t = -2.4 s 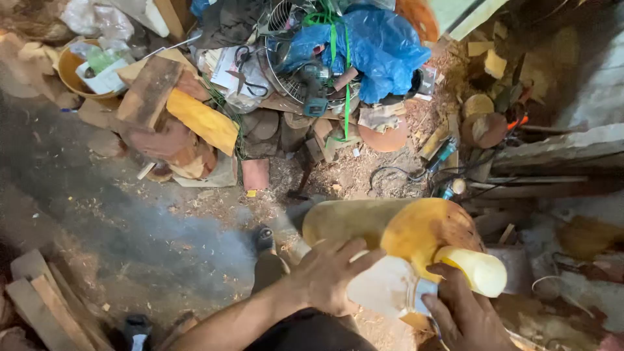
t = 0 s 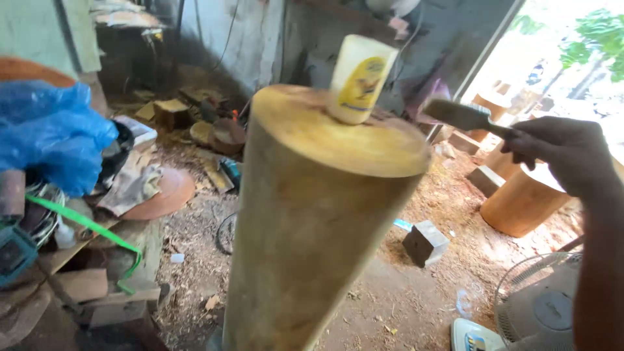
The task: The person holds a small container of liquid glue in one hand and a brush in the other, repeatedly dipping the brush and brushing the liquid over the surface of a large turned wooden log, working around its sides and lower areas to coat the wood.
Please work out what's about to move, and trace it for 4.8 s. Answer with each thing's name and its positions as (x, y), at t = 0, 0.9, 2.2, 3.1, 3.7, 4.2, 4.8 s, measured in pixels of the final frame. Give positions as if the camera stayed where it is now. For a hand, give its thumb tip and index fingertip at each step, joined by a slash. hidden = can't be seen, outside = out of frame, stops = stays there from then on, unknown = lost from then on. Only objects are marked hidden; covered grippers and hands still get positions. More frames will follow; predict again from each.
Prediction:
open plastic glue cup with yellow 502 label: (360, 80) (332, 67) (289, 294) outside outside outside outside
yellow-handled paintbrush: (485, 124) (530, 290) (455, 321) (494, 274) (451, 259) (404, 260) (397, 271)
left hand: (138, 325)/(84, 280) (399, 90)/(383, 52) outside/(312, 333) outside outside outside outside
right hand: (522, 145)/(515, 138) (564, 297)/(557, 288) (458, 325)/(449, 317) (529, 306)/(530, 314) (489, 264)/(502, 261) (410, 299)/(406, 296) (419, 324)/(411, 317)

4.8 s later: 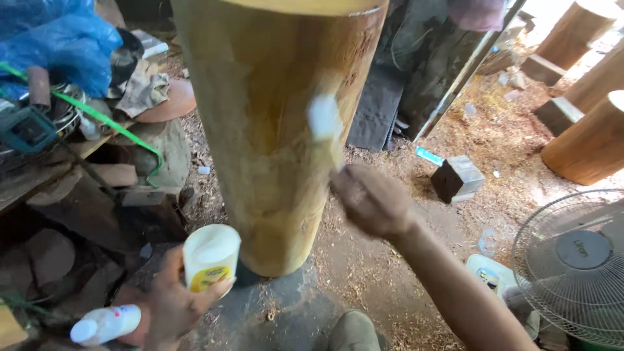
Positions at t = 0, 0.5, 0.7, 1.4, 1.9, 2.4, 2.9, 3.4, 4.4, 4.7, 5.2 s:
open plastic glue cup with yellow 502 label: (211, 261) (286, 248) (291, 214) (176, 203) (143, 260) (153, 273) (154, 277) (161, 287) (171, 303) (183, 291) (189, 274)
yellow-handled paintbrush: (332, 151) (326, 218) (330, 179) (330, 143) (322, 187) (399, 81) (353, 201) (415, 77) (284, 245) (283, 177) (261, 259)
left hand: (228, 276)/(201, 244) (293, 271)/(270, 228) (302, 238)/(277, 200) (202, 218)/(168, 188) (162, 268)/(133, 248) (170, 285)/(142, 266) (170, 293)/(149, 271) (177, 303)/(154, 273) (190, 318)/(159, 293) (198, 304)/(173, 278) (201, 293)/(181, 264)
right hand: (348, 199)/(345, 195) (319, 225)/(315, 217) (323, 188)/(317, 183) (339, 136)/(338, 132) (328, 217)/(327, 210) (421, 96)/(414, 107) (356, 203)/(353, 207) (437, 93)/(410, 103) (282, 252)/(283, 246) (285, 177)/(287, 186) (252, 258)/(259, 254)

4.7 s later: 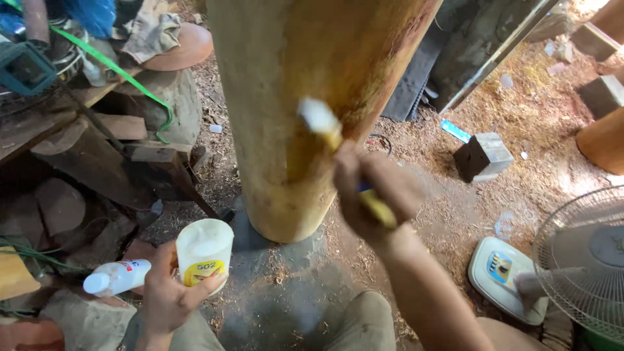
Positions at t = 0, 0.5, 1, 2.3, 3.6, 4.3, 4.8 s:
open plastic glue cup with yellow 502 label: (205, 256) (211, 239) (213, 221) outside (94, 74) (78, 103) (90, 123)
yellow-handled paintbrush: (343, 156) (290, 237) (380, 149) outside (392, 43) outside (224, 38)
left hand: (219, 273)/(194, 241) (222, 261)/(203, 227) (223, 248)/(205, 201) (128, 37)/outside (116, 109)/(70, 57) (98, 132)/(60, 84) (106, 148)/(72, 107)
right hand: (347, 157)/(346, 168) (281, 235)/(289, 232) (387, 156)/(389, 152) outside (425, 50)/(424, 59) outside outside

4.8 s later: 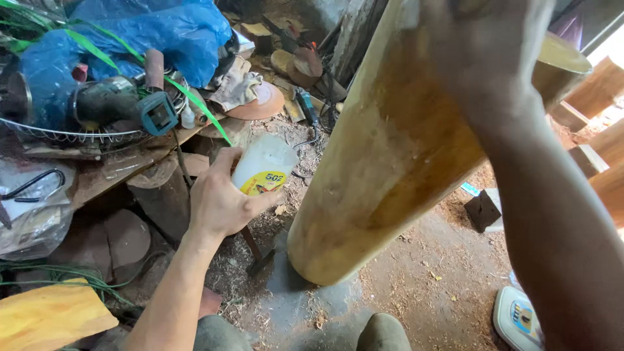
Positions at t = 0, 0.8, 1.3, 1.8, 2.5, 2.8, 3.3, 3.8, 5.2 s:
open plastic glue cup with yellow 502 label: (264, 169) (288, 199) (316, 216) (319, 220) (323, 230) (330, 237) (337, 133) (338, 75) (264, 77)
yellow-handled paintbrush: (431, 118) (423, 185) (499, 168) (462, 162) (397, 226) (420, 219) (379, 110) (375, 30) outside
left hand: (280, 189)/(246, 156) (301, 222)/(276, 185) (328, 237)/(306, 200) (331, 243)/(306, 205) (335, 251)/(311, 214) (338, 257)/(322, 219) (336, 160)/(322, 120) (331, 96)/(328, 64) (259, 96)/(251, 65)
right hand: (425, 11)/(431, 14) (445, 186)/(447, 189) (498, 187)/(494, 183) (464, 186)/(467, 190) (404, 244)/(403, 240) (424, 226)/(421, 218) (366, 118)/(362, 114) (365, 28)/(370, 31) outside

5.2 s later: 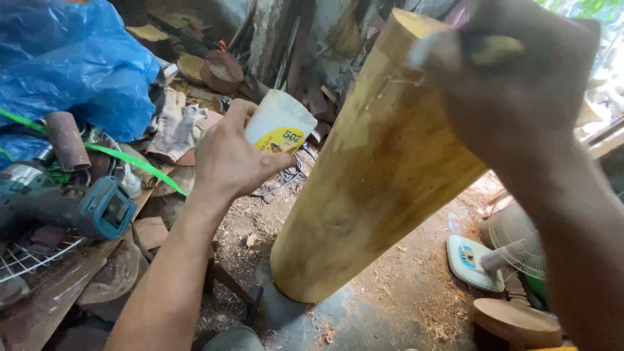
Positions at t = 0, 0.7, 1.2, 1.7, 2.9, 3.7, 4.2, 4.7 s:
open plastic glue cup with yellow 502 label: (280, 127) (280, 142) (274, 150) (278, 157) (280, 189) (322, 224) (336, 199) (288, 200)
yellow-handled paintbrush: (463, 52) (473, 74) (391, 102) (463, 99) (424, 174) (421, 231) (381, 185) (409, 187)
left hand: (282, 153)/(255, 113) (284, 169)/(256, 130) (287, 176)/(255, 138) (291, 184)/(261, 148) (293, 212)/(265, 179) (324, 246)/(309, 210) (335, 224)/(320, 188) (295, 221)/(269, 190)
right hand: (448, 42)/(449, 52) (456, 77)/(460, 86) (393, 84)/(403, 81) (435, 121)/(441, 118) (419, 191)/(419, 188) (428, 240)/(426, 229) (372, 191)/(368, 185) (400, 185)/(404, 180)

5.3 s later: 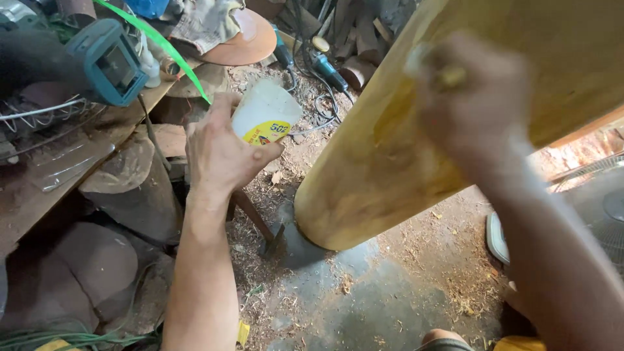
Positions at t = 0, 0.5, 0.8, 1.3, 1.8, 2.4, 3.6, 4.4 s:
open plastic glue cup with yellow 502 label: (265, 116) (249, 110) (257, 108) (265, 109) (278, 111) (287, 114) (284, 119) (334, 197)
yellow-handled paintbrush: (436, 70) (521, 73) (390, 177) (418, 178) (439, 185) (430, 197) (421, 210) (401, 182)
left hand: (266, 141)/(237, 102) (258, 138)/(222, 95) (265, 137)/(230, 92) (278, 139)/(241, 93) (290, 141)/(256, 97) (299, 142)/(266, 100) (299, 146)/(270, 102) (328, 221)/(321, 182)
right hand: (418, 71)/(421, 71) (522, 102)/(517, 96) (393, 192)/(393, 189) (424, 200)/(422, 197) (448, 211)/(447, 207) (423, 226)/(428, 216) (421, 235)/(418, 225) (402, 185)/(402, 177)

